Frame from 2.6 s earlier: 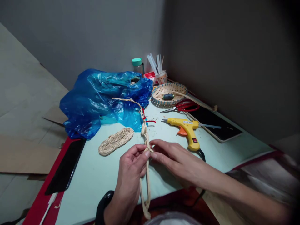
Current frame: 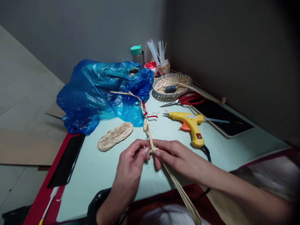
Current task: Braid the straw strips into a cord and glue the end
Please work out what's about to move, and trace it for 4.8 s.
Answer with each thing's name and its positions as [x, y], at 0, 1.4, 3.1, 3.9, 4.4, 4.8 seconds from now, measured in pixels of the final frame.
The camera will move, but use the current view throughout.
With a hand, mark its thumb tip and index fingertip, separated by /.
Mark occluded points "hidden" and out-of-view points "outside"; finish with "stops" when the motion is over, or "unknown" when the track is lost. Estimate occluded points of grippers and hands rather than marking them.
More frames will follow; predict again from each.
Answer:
braided straw cord: [149, 133] [149, 132] [151, 132] [148, 134] [150, 139] [147, 138]
left hand: [149, 147]/[152, 150] [155, 150]/[155, 152] [150, 162]/[151, 158] [154, 151]/[151, 147] [158, 153]/[155, 150] [157, 158]/[152, 148]
right hand: [155, 151]/[151, 161] [157, 161]/[158, 160] [158, 150]/[156, 165] [156, 157]/[153, 164] [172, 172]/[160, 169] [164, 168]/[157, 163]

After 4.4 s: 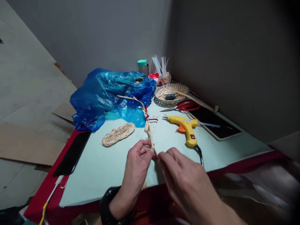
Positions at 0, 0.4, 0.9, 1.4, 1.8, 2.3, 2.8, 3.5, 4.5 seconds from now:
left hand: [156, 147]/[154, 145] [154, 150]/[151, 143] [149, 151]/[146, 147] [150, 161]/[151, 159] [154, 176]/[160, 167] [156, 149]/[155, 149] [156, 150]/[154, 147] [151, 153]/[150, 149] [153, 155]/[155, 155]
right hand: [167, 163]/[157, 161] [160, 158]/[155, 155] [150, 149]/[147, 155] [150, 150]/[150, 163] [153, 151]/[148, 160] [158, 155]/[155, 167] [162, 173]/[152, 169] [151, 151]/[148, 154] [155, 152]/[150, 160]

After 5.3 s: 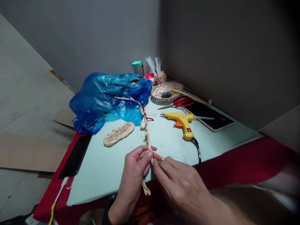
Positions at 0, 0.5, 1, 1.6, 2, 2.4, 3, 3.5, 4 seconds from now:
left hand: [154, 149]/[157, 150] [154, 154]/[157, 150] [156, 175]/[162, 163] [156, 148]/[158, 149] [158, 150]/[159, 152] [155, 152]/[158, 152] [151, 160]/[152, 166] [167, 188]/[175, 188] [159, 151]/[162, 152]
right hand: [159, 174]/[153, 172] [151, 149]/[149, 157] [152, 149]/[153, 163] [157, 154]/[153, 163] [168, 161]/[167, 170] [159, 172]/[157, 173] [152, 150]/[163, 164] [152, 156]/[151, 163] [156, 162]/[152, 167]

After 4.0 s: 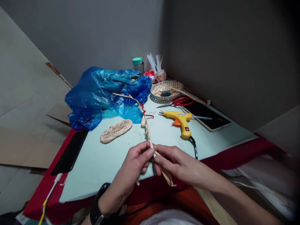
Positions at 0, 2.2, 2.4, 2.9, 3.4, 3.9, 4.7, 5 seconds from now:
braided straw cord: [148, 131] [140, 134] stops
red-handled scissors: [177, 103] hidden [178, 92] [177, 180] [169, 172] [172, 171] [210, 170] [196, 175]
left hand: [157, 148]/[159, 150] [148, 149]/[149, 153] [148, 149]/[149, 153] [146, 150]/[148, 153] [148, 150]/[150, 152] [148, 151]/[150, 153] [144, 149]/[147, 151] [144, 149]/[146, 151]

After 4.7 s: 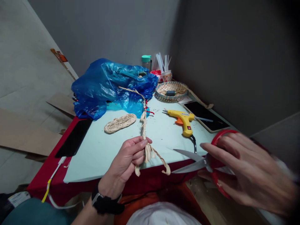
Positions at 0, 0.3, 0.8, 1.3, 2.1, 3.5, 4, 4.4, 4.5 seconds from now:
red-handled scissors: [210, 162] [196, 167] [189, 162] [189, 174] [179, 167] [175, 184] [169, 178] [190, 176] [198, 166]
left hand: [149, 141]/[151, 143] [149, 140]/[150, 143] [148, 140]/[149, 142] [148, 140]/[149, 142] [146, 139]/[147, 141] [148, 147]/[147, 140] [151, 146]/[151, 140] [151, 142]/[152, 141] [150, 141]/[152, 141]
right hand: [209, 166]/[200, 148] [197, 167]/[189, 154] [190, 161]/[183, 149] [190, 171]/[182, 156] [179, 161]/[172, 150] [179, 183]/[169, 168] [171, 179]/[164, 166] [191, 167]/[183, 159] [197, 161]/[190, 153]

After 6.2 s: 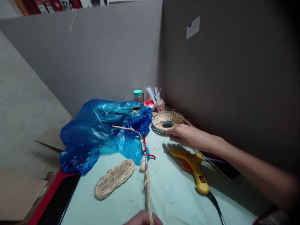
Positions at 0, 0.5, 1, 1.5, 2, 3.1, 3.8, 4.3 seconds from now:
braided straw cord: hidden [150, 178] [153, 178] [154, 168] [150, 167] [149, 162] [149, 164] [149, 160]
right hand: [173, 138]/[169, 140] [144, 138]/[148, 141] [142, 139]/[143, 138] [145, 130]/[148, 132] [143, 128]/[144, 131] [141, 125]/[141, 126] [139, 127]/[139, 127] unknown

